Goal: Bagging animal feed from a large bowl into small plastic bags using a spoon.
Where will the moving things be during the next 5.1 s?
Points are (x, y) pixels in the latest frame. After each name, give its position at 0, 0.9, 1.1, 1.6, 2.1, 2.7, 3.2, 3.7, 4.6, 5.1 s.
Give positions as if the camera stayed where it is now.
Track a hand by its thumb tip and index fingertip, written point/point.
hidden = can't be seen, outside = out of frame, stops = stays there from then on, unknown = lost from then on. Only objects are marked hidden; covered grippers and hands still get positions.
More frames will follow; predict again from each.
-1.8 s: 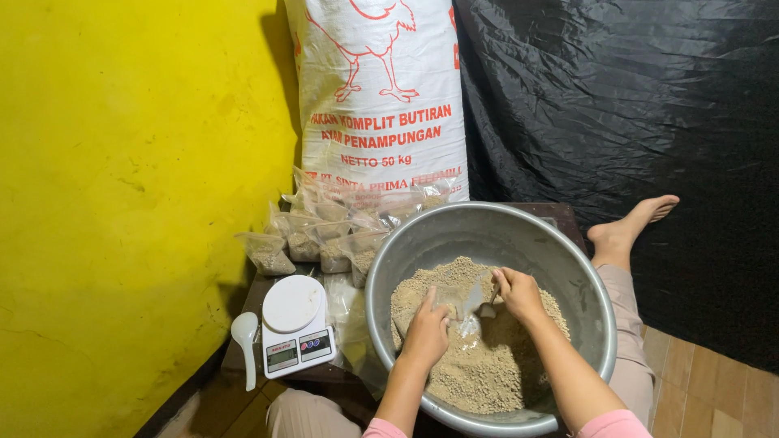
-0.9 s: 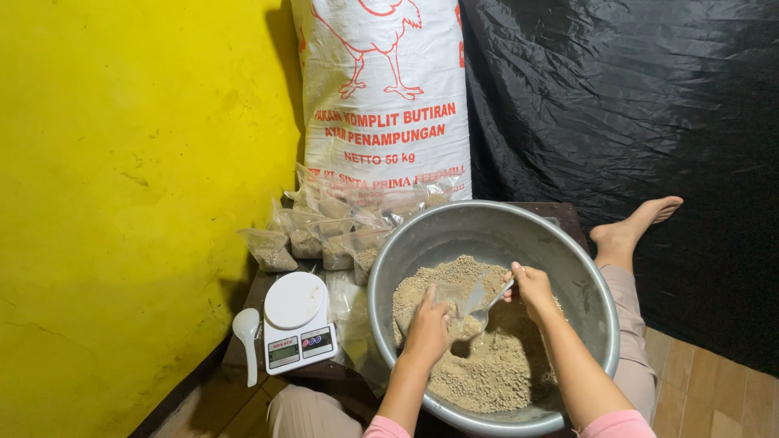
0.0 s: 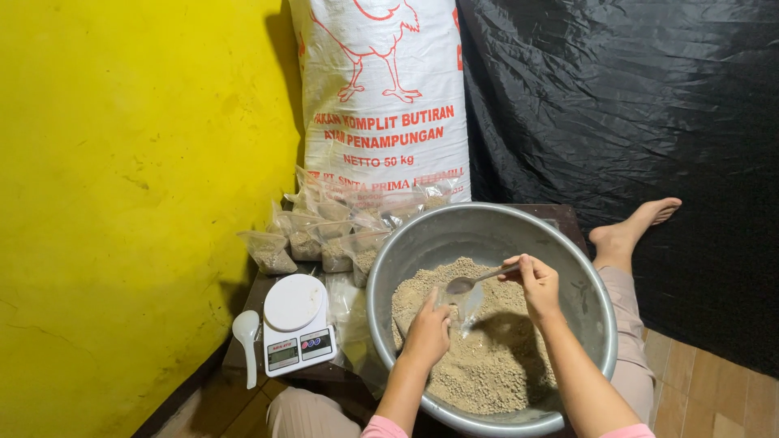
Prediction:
metal spoon: (478, 280) (473, 326) (472, 325) (485, 309) (491, 279) (504, 270) (485, 305) (474, 325) (482, 282) (508, 269)
right hand: (521, 256)/(506, 263) (483, 289)/(483, 307) (488, 287)/(487, 307) (507, 269)/(499, 282) (537, 256)/(523, 265) (561, 255)/(539, 262) (499, 273)/(497, 291) (491, 282)/(488, 299) (521, 256)/(507, 265) (564, 251)/(542, 259)

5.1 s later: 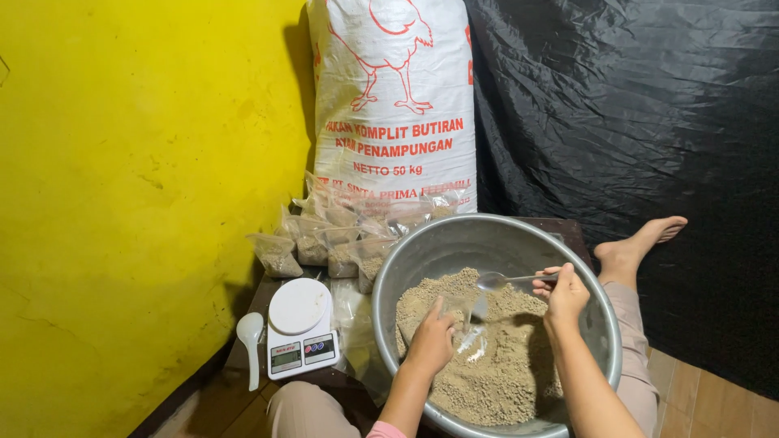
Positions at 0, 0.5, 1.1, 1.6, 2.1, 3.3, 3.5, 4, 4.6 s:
metal spoon: (512, 280) (499, 315) (475, 335) (505, 298) (480, 297) (476, 339) (477, 337) (503, 294) (483, 293)
left hand: (452, 332)/(456, 339) (453, 332)/(458, 335) (453, 331)/(457, 332) (449, 332)/(457, 320) (452, 335)/(460, 328) (451, 328)/(454, 335) stops
right hand: (568, 264)/(547, 272) (505, 282)/(502, 299) (495, 298)/(488, 311) (544, 271)/(530, 280) (519, 272)/(509, 282) (485, 306)/(484, 319) (498, 295)/(494, 308) (546, 270)/(533, 278) (522, 271)/(510, 281)

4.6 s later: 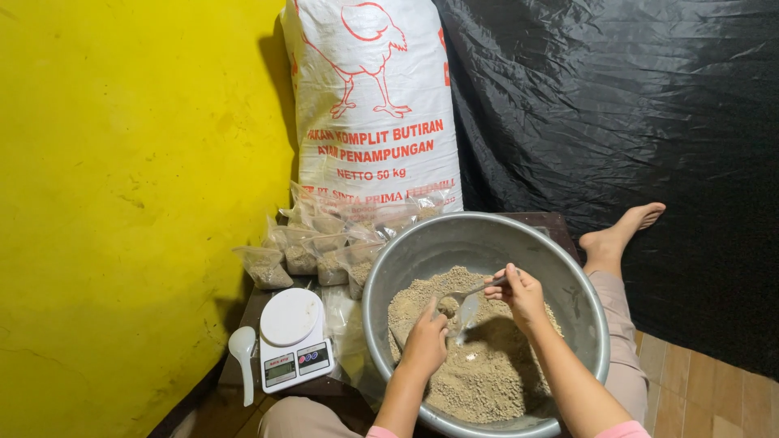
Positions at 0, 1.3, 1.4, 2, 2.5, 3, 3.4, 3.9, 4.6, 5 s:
metal spoon: (471, 291) (467, 336) (468, 335) (484, 306) (468, 294) (495, 276) (491, 303) (467, 338) (484, 305) (477, 288)
right hand: (507, 266)/(497, 277) (477, 302)/(475, 315) (479, 298)/(475, 311) (516, 269)/(507, 281) (500, 271)/(493, 279) (539, 262)/(521, 270) (502, 277)/(498, 293) (474, 305)/(475, 318) (513, 268)/(505, 280) (511, 264)/(497, 274)

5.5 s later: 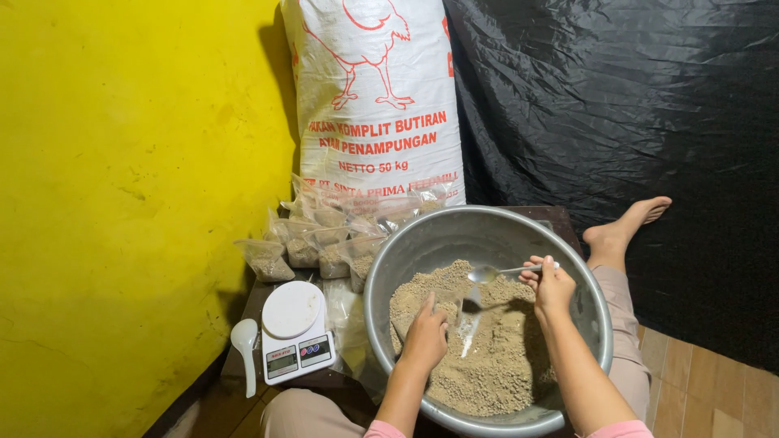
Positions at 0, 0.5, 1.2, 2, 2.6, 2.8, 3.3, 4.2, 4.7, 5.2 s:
metal spoon: (503, 271) (491, 318) (468, 326) (478, 285) (498, 282) (487, 297) (469, 327) (485, 286) (472, 282) (492, 307)
right hand: (548, 256)/(532, 259) (493, 279)/(503, 297) (487, 286)/(480, 302) (508, 262)/(496, 270) (527, 263)/(516, 271) (505, 273)/(497, 280) (473, 300)/(473, 314) (523, 258)/(509, 269) (517, 258)/(502, 268) (498, 273)/(496, 294)

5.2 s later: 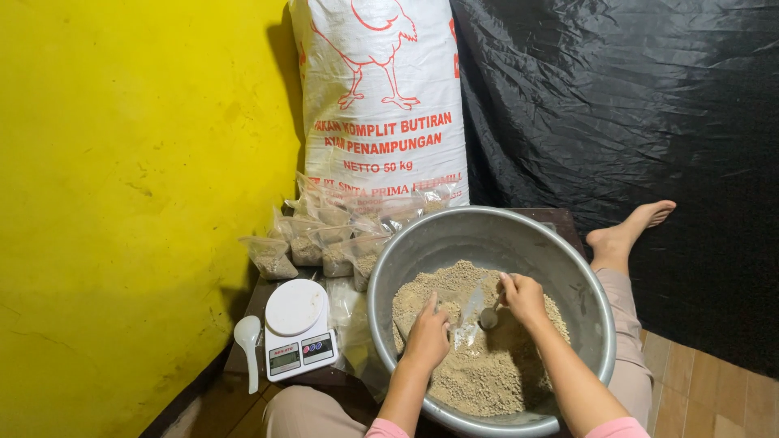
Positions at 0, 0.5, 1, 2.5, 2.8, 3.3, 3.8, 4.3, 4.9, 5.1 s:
metal spoon: (494, 308) (472, 331) (485, 312) (493, 285) (488, 299) (470, 322) (474, 328) (496, 289) (491, 272) (503, 280)
small clear plastic feed bag: (436, 310) (435, 311) (434, 311) (416, 296) (438, 300) stops
left hand: (447, 327)/(449, 335) (447, 326)/(449, 330) (448, 329)/(449, 333) (412, 310)/(415, 311) (445, 314)/(442, 329) (448, 314)/(451, 321) (447, 313)/(446, 326) (448, 317)/(448, 327) (447, 318)/(448, 328) (446, 319)/(455, 317)
right hand: (501, 274)/(499, 296) (476, 299)/(475, 315) (504, 270)/(496, 287) (526, 260)/(513, 271) (508, 271)/(500, 283) (487, 288)/(482, 302) (492, 284)/(486, 301) (533, 259)/(518, 273) (544, 254)/(524, 262) (546, 259)/(531, 268)

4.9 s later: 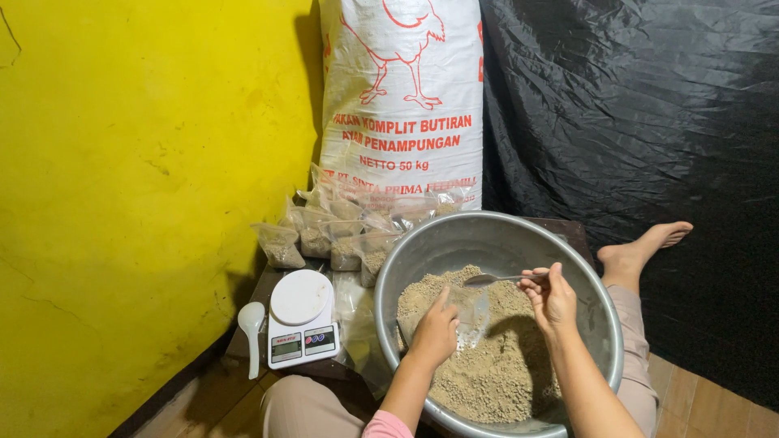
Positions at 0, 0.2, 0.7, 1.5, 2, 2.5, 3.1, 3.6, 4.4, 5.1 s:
metal spoon: (502, 279) (512, 288) (484, 330) (496, 318) (493, 289) (509, 277) (489, 321) (475, 340) (505, 289) (511, 291)
right hand: (557, 264)/(536, 271) (558, 270)/(542, 278) (495, 294)/(492, 311) (520, 276)/(511, 288) (534, 266)/(518, 277) (563, 265)/(541, 272) (502, 290)/(497, 302) (491, 299)/(487, 315) (554, 270)/(533, 279) (555, 271)/(535, 278)

